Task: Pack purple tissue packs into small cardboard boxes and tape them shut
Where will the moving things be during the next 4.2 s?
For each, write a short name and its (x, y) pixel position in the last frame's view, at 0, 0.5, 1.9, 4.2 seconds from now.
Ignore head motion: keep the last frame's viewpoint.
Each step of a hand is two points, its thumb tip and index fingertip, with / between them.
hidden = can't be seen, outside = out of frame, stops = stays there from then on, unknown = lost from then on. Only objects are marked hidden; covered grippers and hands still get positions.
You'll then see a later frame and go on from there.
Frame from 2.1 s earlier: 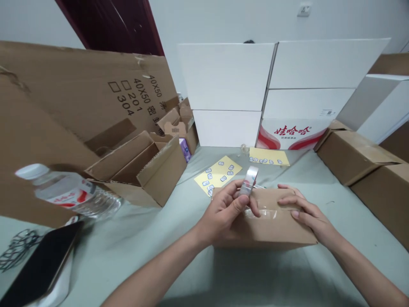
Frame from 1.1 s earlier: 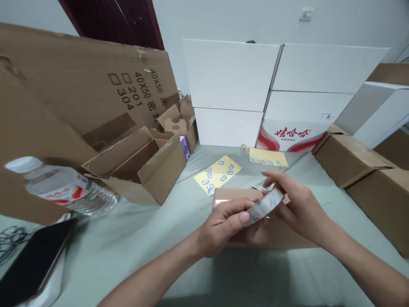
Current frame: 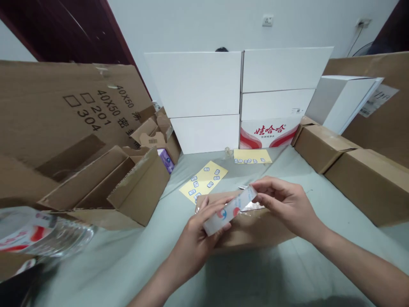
roll of clear tape: (230, 211) (231, 216) (219, 211) (178, 204)
small cardboard box: (249, 222) (249, 222) (244, 218) (234, 224)
left hand: (231, 222)/(236, 214) (222, 223)/(234, 212) (221, 210)/(222, 202) (160, 191)/(171, 206)
right hand: (252, 194)/(247, 190) (254, 191)/(254, 198) (250, 204)/(256, 210) unknown

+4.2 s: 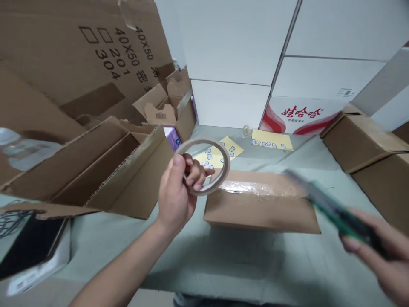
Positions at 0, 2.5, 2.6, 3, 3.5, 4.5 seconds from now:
roll of clear tape: (202, 167) (179, 197) stops
small cardboard box: (262, 201) (210, 211) (230, 204) (217, 201) (226, 203) (226, 210)
left hand: (185, 148)/(192, 168) (214, 234)/(211, 171) (200, 228)/(201, 172) (170, 217)/(180, 168) (170, 220)/(182, 171) (166, 236)/(185, 177)

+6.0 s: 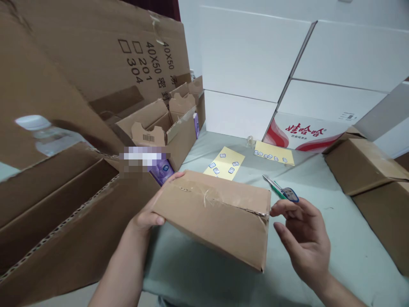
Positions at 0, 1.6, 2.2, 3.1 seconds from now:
small cardboard box: (214, 216) (215, 222) (268, 229) (378, 224)
small blue and white label sticker: (291, 195) hidden hidden (295, 232)
left hand: (160, 222)/(180, 174) (160, 227)/(181, 177) (222, 250)/(214, 182) (340, 258)/(300, 183)
right hand: (279, 223)/(296, 201) (268, 224)/(273, 219) outside/(328, 267) (303, 232)/(300, 228)

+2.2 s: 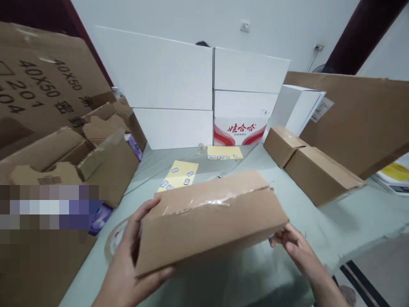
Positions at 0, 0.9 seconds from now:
small cardboard box: (212, 222) (267, 183)
left hand: (164, 266)/(148, 202) (253, 217)/(218, 173)
right hand: (288, 242)/(270, 228) (256, 211)/(254, 208)

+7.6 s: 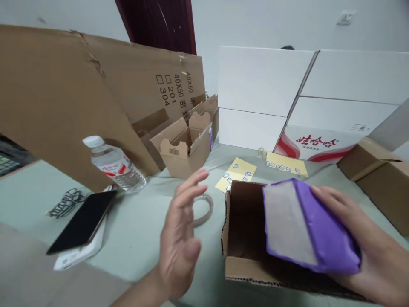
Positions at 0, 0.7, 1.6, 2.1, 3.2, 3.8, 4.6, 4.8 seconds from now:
small cardboard box: (275, 239) (278, 230) (253, 233) (244, 231) (258, 241) (269, 246) (279, 242) (282, 240)
purple tissue pack: (308, 226) (277, 221) hidden hidden hidden hidden hidden hidden
left hand: (203, 250)/(211, 190) (234, 230)/(230, 207) (222, 249)/(224, 212) (214, 250)/(214, 213) (218, 258)/(220, 216) (228, 277)/(234, 221) (243, 282)/(238, 209) (245, 296)/(225, 201)
right hand: (312, 270)/(303, 197) (309, 227)/(305, 193) (321, 230)/(304, 207) (303, 238)/(297, 221) (300, 228)/(305, 238) (262, 190)/(266, 192) (280, 184)/(281, 191) (325, 199)/(311, 199)

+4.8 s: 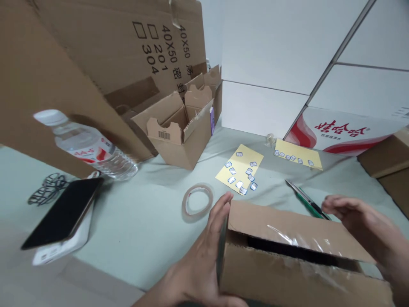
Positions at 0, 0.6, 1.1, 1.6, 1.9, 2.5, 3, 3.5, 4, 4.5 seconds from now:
roll of clear tape: (197, 201) (197, 201) (197, 201) (197, 201) (197, 201) (197, 201) (200, 203) (223, 203) (244, 231) (275, 252)
small cardboard box: (297, 256) (294, 261) (285, 262) (286, 260) (290, 261) (296, 259) stops
left hand: outside/(228, 208) (229, 257)/(231, 242) (232, 252)/(250, 252) (229, 255)/(249, 256) (227, 255)/(250, 256) (206, 254)/(219, 239) (197, 217)/(206, 215) (209, 234)/(229, 200) (255, 294)/(251, 212) outside/(276, 286)
right hand: (359, 209)/(337, 206) (350, 264)/(333, 231) (322, 259)/(306, 243) (328, 236)/(329, 253) (297, 190)/(297, 196) (271, 191)/(270, 184) (312, 192)/(309, 189) (359, 236)/(347, 216) (309, 296)/(291, 297) outside

